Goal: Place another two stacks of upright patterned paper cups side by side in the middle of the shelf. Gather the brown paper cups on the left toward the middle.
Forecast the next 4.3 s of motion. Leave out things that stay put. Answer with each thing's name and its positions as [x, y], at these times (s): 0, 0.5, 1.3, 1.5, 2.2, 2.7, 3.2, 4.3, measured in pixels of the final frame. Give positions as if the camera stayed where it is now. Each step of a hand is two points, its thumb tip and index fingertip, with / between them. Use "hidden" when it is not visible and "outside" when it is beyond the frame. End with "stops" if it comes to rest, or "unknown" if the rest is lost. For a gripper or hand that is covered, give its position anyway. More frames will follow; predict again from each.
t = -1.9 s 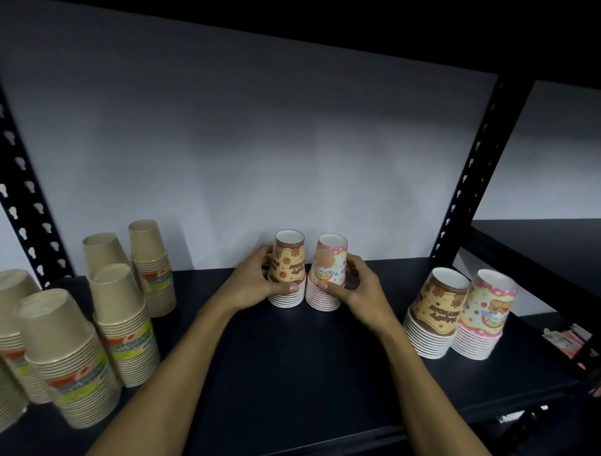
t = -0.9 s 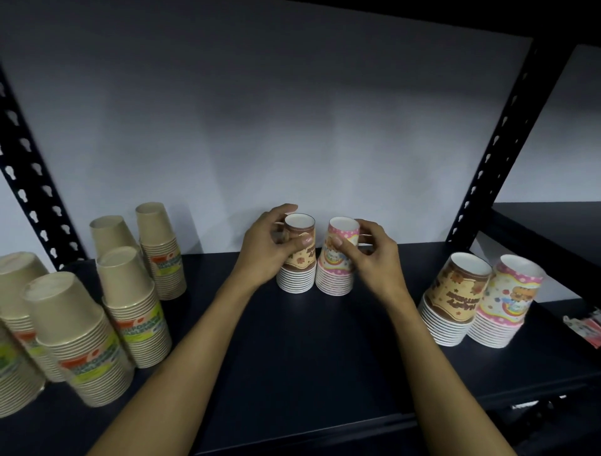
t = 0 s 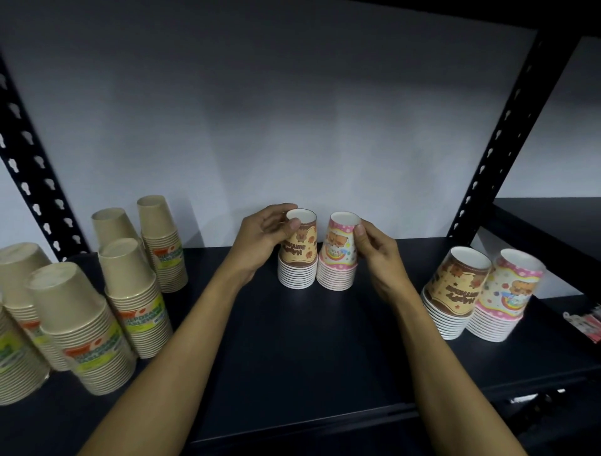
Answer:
brown patterned cup stack: [299, 248] [301, 249] [301, 251] [303, 250] [398, 247] [425, 242] [419, 256] [419, 256]
pink patterned cup stack: [340, 250] [342, 251] [342, 252] [343, 251] [434, 236] [460, 243] [460, 237] [460, 237]
left hand: [297, 222]/[295, 207] [301, 226]/[295, 210] [312, 213]/[304, 200] [317, 216]/[311, 208] [426, 221]/[409, 212] [457, 227]/[439, 219] [435, 201]/[409, 205] [194, 387]/[188, 359]
right hand: [357, 227]/[345, 221] [355, 229]/[344, 223] [337, 218]/[344, 201] [340, 220]/[345, 209] [439, 225]/[437, 213] [474, 233]/[468, 223] [470, 194]/[460, 194] [208, 343]/[207, 310]

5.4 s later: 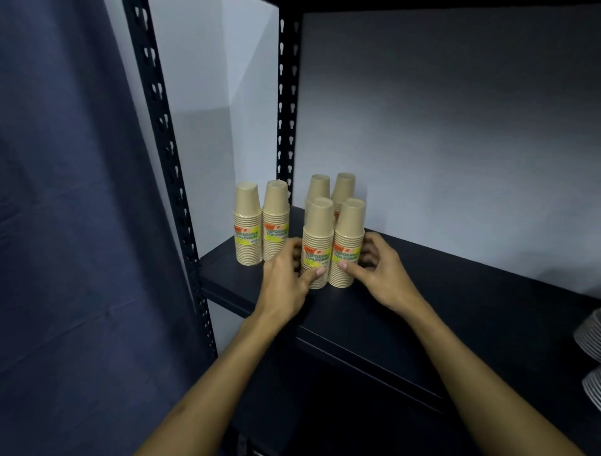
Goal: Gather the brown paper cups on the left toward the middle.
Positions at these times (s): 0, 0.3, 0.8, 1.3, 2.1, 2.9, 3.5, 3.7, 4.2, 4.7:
plain brown cup stack: [317, 244] [372, 242] [404, 223] [404, 219] stops
plain brown cup stack: [347, 243] [404, 244] [433, 229] stops
left hand: [325, 269]/[309, 243] [375, 266]/[365, 240] [401, 245]/[397, 221] [402, 243]/[395, 220] [404, 242]/[396, 215] [401, 287]/[382, 251] [388, 310]/[381, 281] [357, 315]/[347, 282] [272, 222]/[241, 172] [265, 236]/[249, 214]
right hand: [340, 264]/[350, 237] [394, 264]/[405, 239] [423, 247]/[438, 225] [422, 245]/[438, 222] [420, 246]/[433, 228] [423, 276]/[431, 267] [401, 285]/[411, 273] [375, 289]/[385, 273] [279, 220]/[298, 196] [274, 227]/[285, 202]

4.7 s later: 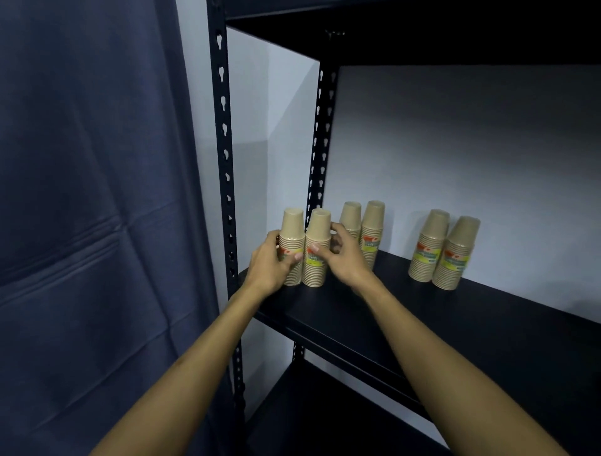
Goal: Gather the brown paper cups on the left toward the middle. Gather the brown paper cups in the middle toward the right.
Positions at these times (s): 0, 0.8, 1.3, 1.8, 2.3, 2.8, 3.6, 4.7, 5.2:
plain brown cup stack: [292, 247] [376, 265] [419, 261] [424, 256] stops
plain brown cup stack: [316, 248] [405, 271] [447, 270] [452, 266] [455, 266] stops
plain brown cup stack: [350, 220] [350, 220] [350, 220] [350, 220] [350, 220] [350, 220] [350, 220] [350, 220] [350, 234]
left hand: [302, 255]/[287, 235] [385, 281]/[371, 251] [426, 280]/[414, 250] [432, 272]/[414, 246] [433, 283]/[415, 260] [436, 281]/[415, 264] [430, 297]/[404, 270] [347, 291]/[338, 275] [354, 258]/[331, 240]
right hand: [311, 247]/[321, 225] [400, 279]/[413, 248] [439, 274]/[451, 260] [443, 267]/[458, 257] [448, 266]/[464, 253] [448, 266]/[467, 255] [466, 276]/[475, 285] [371, 309]/[372, 290] [366, 252]/[387, 238]

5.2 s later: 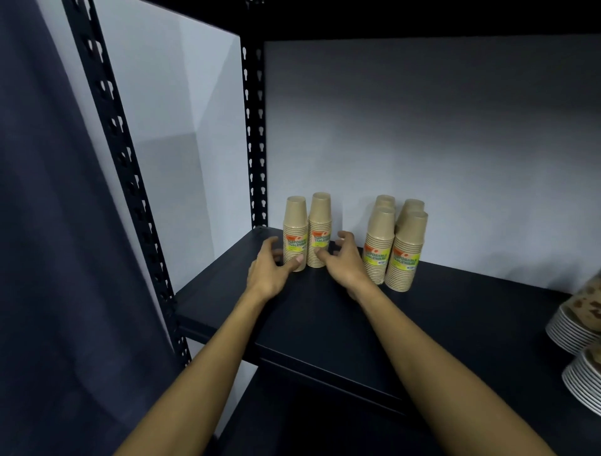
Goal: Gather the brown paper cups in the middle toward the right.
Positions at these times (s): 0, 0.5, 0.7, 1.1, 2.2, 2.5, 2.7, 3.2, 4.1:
plain brown cup stack: [295, 234] [292, 235] [295, 239] [310, 251] [380, 259] stops
plain brown cup stack: [319, 230] [318, 234] [322, 239] [339, 253] [412, 266] stops
left hand: [304, 258]/[278, 239] [295, 259]/[286, 240] [296, 266]/[290, 243] [307, 280]/[308, 257] [379, 286]/[367, 265] [375, 285]/[366, 269] [374, 285]/[367, 269] [375, 284]/[367, 268] [370, 277]/[352, 255]
right hand: [316, 249]/[337, 230] [312, 257]/[322, 239] [314, 264]/[326, 246] [325, 280]/[344, 266] [398, 294]/[417, 273] [396, 292]/[416, 272] [396, 292]/[415, 273] [396, 293]/[415, 271] [444, 266]/[435, 265]

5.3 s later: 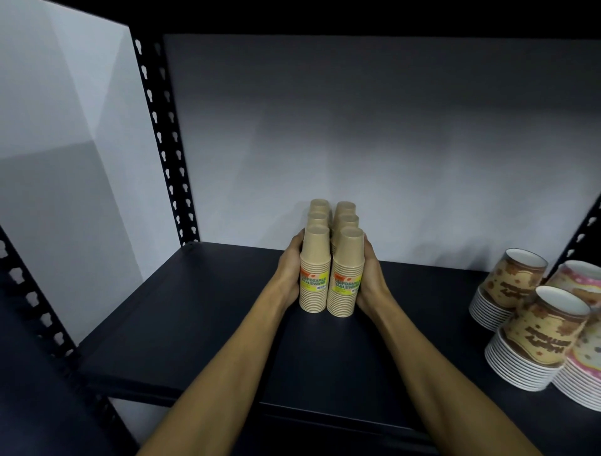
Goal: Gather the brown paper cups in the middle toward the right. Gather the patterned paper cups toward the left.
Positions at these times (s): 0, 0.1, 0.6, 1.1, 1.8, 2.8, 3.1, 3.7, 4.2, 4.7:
plain brown cup stack: [315, 269] [315, 270] [307, 279] [306, 279] [306, 279] [304, 280] [304, 280] [304, 281] [303, 282] [309, 288]
plain brown cup stack: [347, 272] [346, 273] [340, 283] [339, 284] [339, 281] [338, 283] [337, 283] [338, 284] [337, 284] [340, 288]
left hand: [311, 235]/[327, 245] [310, 235]/[327, 244] [304, 243]/[318, 251] [301, 242]/[321, 251] [268, 256]/[276, 256] [305, 316]/[294, 289] [306, 316]/[295, 289] [306, 317]/[294, 289] [306, 320]/[294, 290] [304, 328]/[286, 292]
right hand: [360, 232]/[330, 236] [358, 233]/[329, 236] [352, 242]/[324, 247] [349, 242]/[324, 248] [380, 272]/[363, 271] [331, 313]/[345, 294] [331, 313]/[344, 293] [330, 314]/[344, 294] [330, 327]/[345, 299] [338, 336]/[352, 308]

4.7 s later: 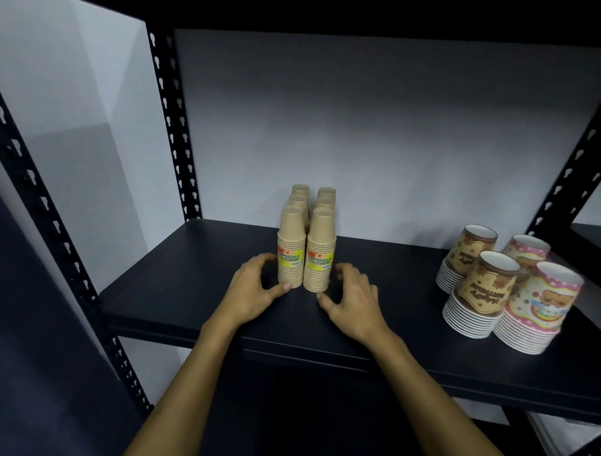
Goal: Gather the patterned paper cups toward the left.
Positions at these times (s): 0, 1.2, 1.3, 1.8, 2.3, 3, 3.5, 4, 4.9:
brown patterned cup stack: [481, 294] [481, 294] [481, 294] [470, 293] [393, 274] [356, 243] [350, 239] stops
pink patterned cup stack: [539, 307] [539, 307] [539, 307] [522, 307] [437, 281] [392, 249] [386, 243] stops
left hand: [290, 286]/[276, 257] [473, 328]/[449, 299] [494, 311]/[467, 271] [514, 278]/[510, 258] [417, 258]/[419, 236] [370, 228]/[375, 211] [365, 225]/[368, 206] stops
right hand: [318, 293]/[332, 271] [516, 360]/[509, 355] [558, 341]/[562, 346] [542, 286]/[547, 265] [449, 262]/[451, 236] [398, 231]/[402, 212] [394, 226]/[395, 206] [387, 224]/[393, 204] [386, 225]/[391, 208]

